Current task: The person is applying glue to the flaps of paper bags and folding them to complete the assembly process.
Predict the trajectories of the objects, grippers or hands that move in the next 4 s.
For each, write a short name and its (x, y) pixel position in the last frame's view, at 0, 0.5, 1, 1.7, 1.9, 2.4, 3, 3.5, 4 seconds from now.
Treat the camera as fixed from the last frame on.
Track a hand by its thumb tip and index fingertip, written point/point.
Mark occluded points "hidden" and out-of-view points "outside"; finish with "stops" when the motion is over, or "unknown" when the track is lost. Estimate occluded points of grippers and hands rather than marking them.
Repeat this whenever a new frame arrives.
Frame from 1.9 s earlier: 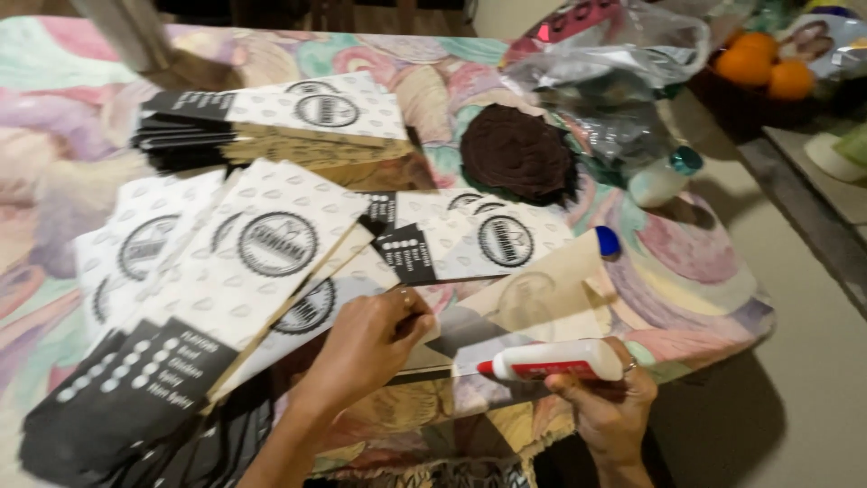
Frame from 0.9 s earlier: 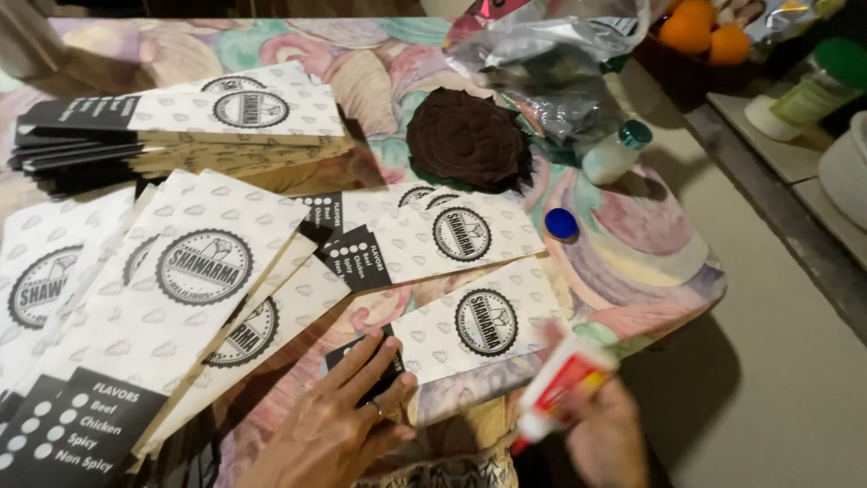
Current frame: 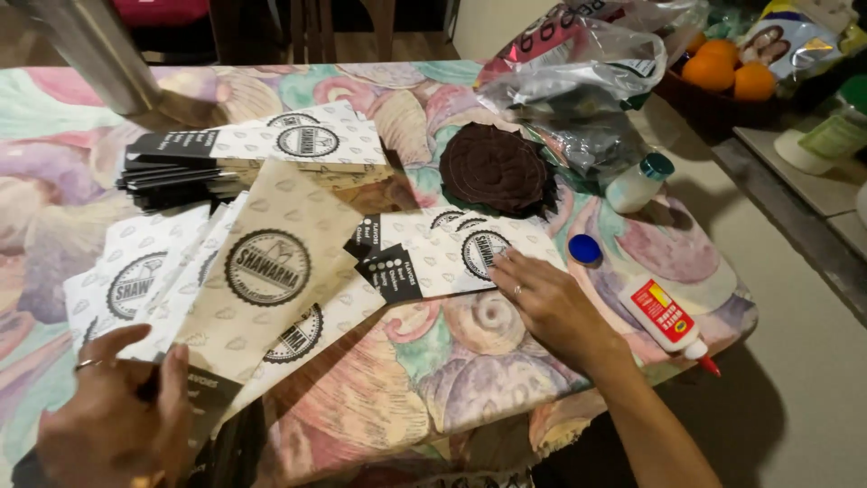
printed shawarma paper bag: (244, 305) (226, 314) stops
printed shawarma paper bag: (463, 260) (491, 353) (493, 351) (491, 351) (494, 355) (497, 357) (494, 357) (485, 354) (486, 353)
left hand: (180, 342)/(140, 329) (443, 424)/(455, 386) (437, 416)/(447, 401) (463, 416)/(457, 402) (481, 396)/(453, 397) (468, 401)/(458, 396) (448, 398)/(423, 353) (426, 403)/(451, 363) (463, 405)/(433, 398)
right hand: (525, 293)/(490, 268) (549, 396)/(530, 373) (583, 384)/(575, 369) (560, 377)/(558, 344) (562, 380)/(547, 293) (568, 380)/(550, 291) (565, 385)/(554, 292) (530, 402)/(501, 309) (572, 440)/(571, 355)

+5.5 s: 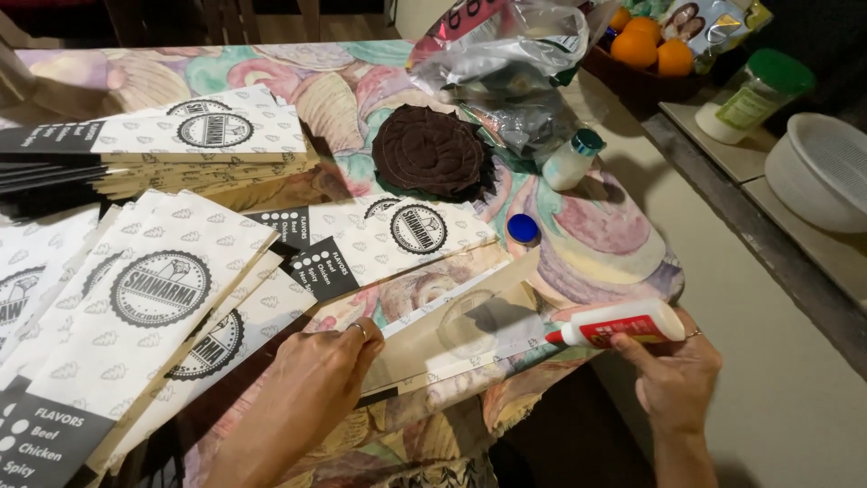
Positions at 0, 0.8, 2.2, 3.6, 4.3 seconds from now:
white glue bottle with red nozzle: (620, 325) (451, 373) (595, 282) stops
printed shawarma paper bag: (447, 332) (437, 318) (434, 344) (439, 345) (416, 394)
left hand: (373, 347)/(362, 353) (350, 341)/(366, 344) (395, 408)/(392, 407) (474, 404)/(419, 326) (313, 436)/(312, 431)
right hand: (614, 340)/(637, 317) (445, 390)/(468, 358) (522, 355)/(522, 343) (498, 360)/(492, 274) (435, 271)/(416, 245)

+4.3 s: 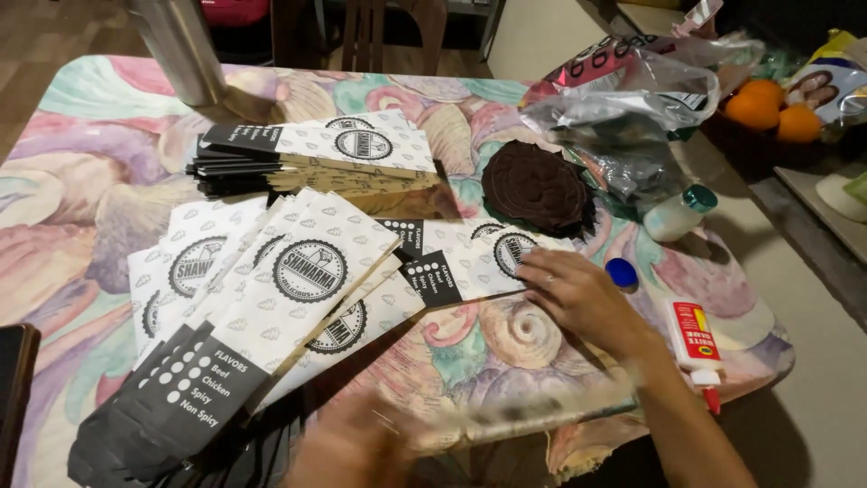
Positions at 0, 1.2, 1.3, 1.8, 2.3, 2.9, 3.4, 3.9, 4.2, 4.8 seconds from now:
white glue bottle with red nozzle: (696, 340) (721, 348) (755, 353) (764, 366) (694, 367) (655, 378) (508, 393) (569, 431) (707, 396) (710, 343)
printed shawarma paper bag: (494, 413) (267, 298) stops
printed shawarma paper bag: (488, 264) (525, 355) (523, 355) (529, 354) (528, 358) (520, 350) (529, 334) (531, 356) (526, 353) (345, 294)
left hand: (398, 432)/(396, 427) (479, 417)/(477, 392) (461, 411)/(477, 389) (446, 388)/(465, 393) (458, 368)/(456, 363) (462, 352)/(457, 350) (460, 345)/(460, 348) (496, 452)/(488, 396) (493, 450)/(494, 388) (282, 331)/(272, 315)
right hand: (528, 298)/(513, 271) (712, 352)/(724, 337) (747, 362)/(770, 346) (774, 383)/(781, 368) (690, 382)/(711, 362) (653, 390)/(683, 369) (516, 416)/(530, 394) (576, 439)/(563, 388) (710, 397)/(700, 373) (569, 300)/(555, 279)

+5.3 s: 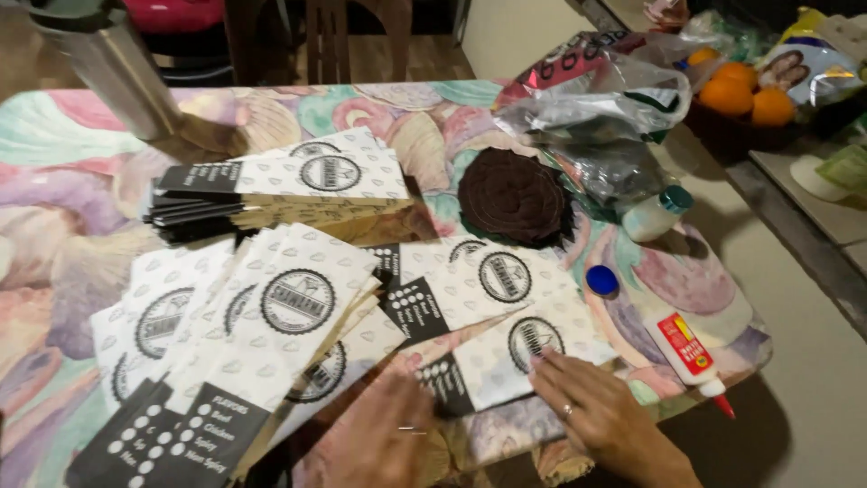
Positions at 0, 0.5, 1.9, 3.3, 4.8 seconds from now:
white glue bottle with red nozzle: (690, 351) (705, 363) (679, 366) (675, 342) (674, 355)
printed shawarma paper bag: (508, 359) (503, 364) (513, 364) (505, 365) (261, 348)
printed shawarma paper bag: (474, 289) (474, 289) (474, 289) (474, 289) (504, 352)
left hand: (426, 435)/(431, 395) (480, 426)/(467, 393) (446, 386)/(450, 381) (496, 479)/(492, 398) (284, 382)/(277, 374)
right hand: (569, 395)/(532, 377) (680, 363)/(727, 379) (671, 378)/(696, 359) (647, 377)/(637, 353) (551, 382)/(527, 373)

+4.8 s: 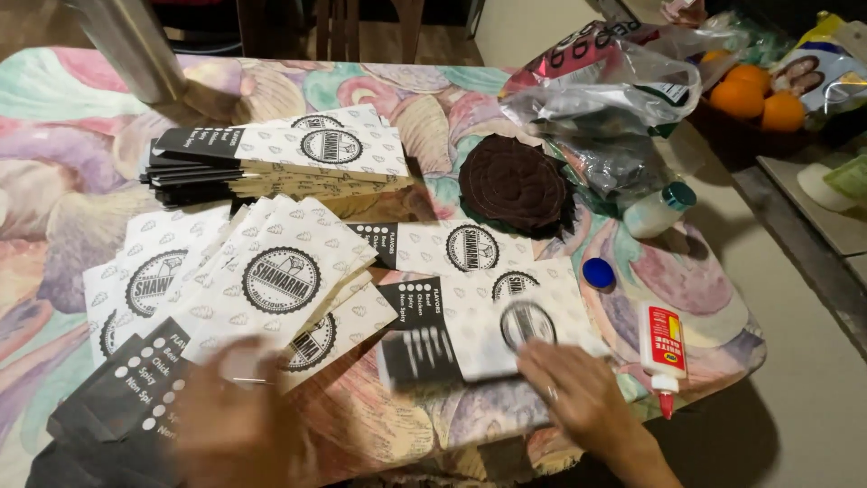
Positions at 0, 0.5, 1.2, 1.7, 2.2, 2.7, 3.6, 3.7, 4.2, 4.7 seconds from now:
white glue bottle with red nozzle: (664, 347) (668, 356) (637, 381) (642, 389) (675, 364) (639, 367) (676, 345) (668, 344) (678, 349) (678, 349)
printed shawarma paper bag: (494, 336) (505, 359) (500, 358) (499, 359) (503, 352) (508, 347) (499, 362) (497, 359) (496, 357) (426, 369)
left hand: (271, 348)/(265, 341) (483, 429)/(461, 407) (476, 415)/(457, 380) (444, 390)/(446, 389) (437, 366)/(437, 368) (443, 358)/(444, 365) (485, 427)/(490, 391) (479, 432)/(486, 391) (486, 451)/(481, 388) (356, 415)/(334, 372)
right hand: (539, 369)/(516, 357) (650, 365)/(668, 344) (640, 400)/(646, 377) (633, 403)/(660, 378) (669, 374)/(692, 356) (630, 375)/(652, 362) (685, 337)/(707, 325) (680, 339)/(698, 318) (582, 417)/(609, 345) (543, 339)/(536, 296)

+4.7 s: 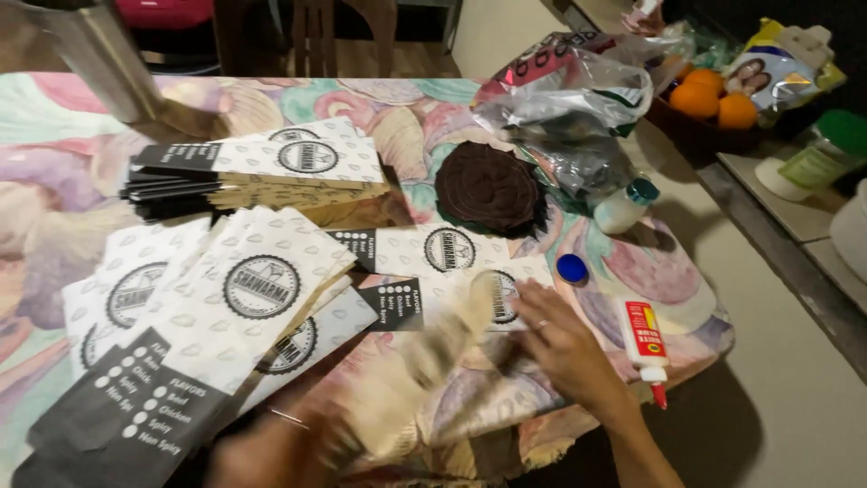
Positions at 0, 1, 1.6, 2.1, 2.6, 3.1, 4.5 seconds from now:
white glue bottle with red nozzle: (645, 340) (678, 353) (577, 375) (667, 355) (524, 386) (600, 354) (648, 342)
printed shawarma paper bag: (406, 373) (247, 324) stops
printed shawarma paper bag: (458, 298) (486, 354) (489, 361) (490, 356) (495, 342) (493, 350) (457, 392)
left hand: (337, 420)/(315, 380) (448, 416)/(453, 398) (433, 369)/(430, 369) (416, 372)/(423, 362) (429, 353)/(429, 365) (426, 388)/(441, 386) (443, 429)/(438, 420)
right hand: (518, 336)/(508, 295) (667, 364)/(686, 355) (571, 390)/(583, 366) (661, 366)/(685, 346) (524, 398)/(551, 376) (614, 361)/(629, 350) (556, 314)/(554, 280)

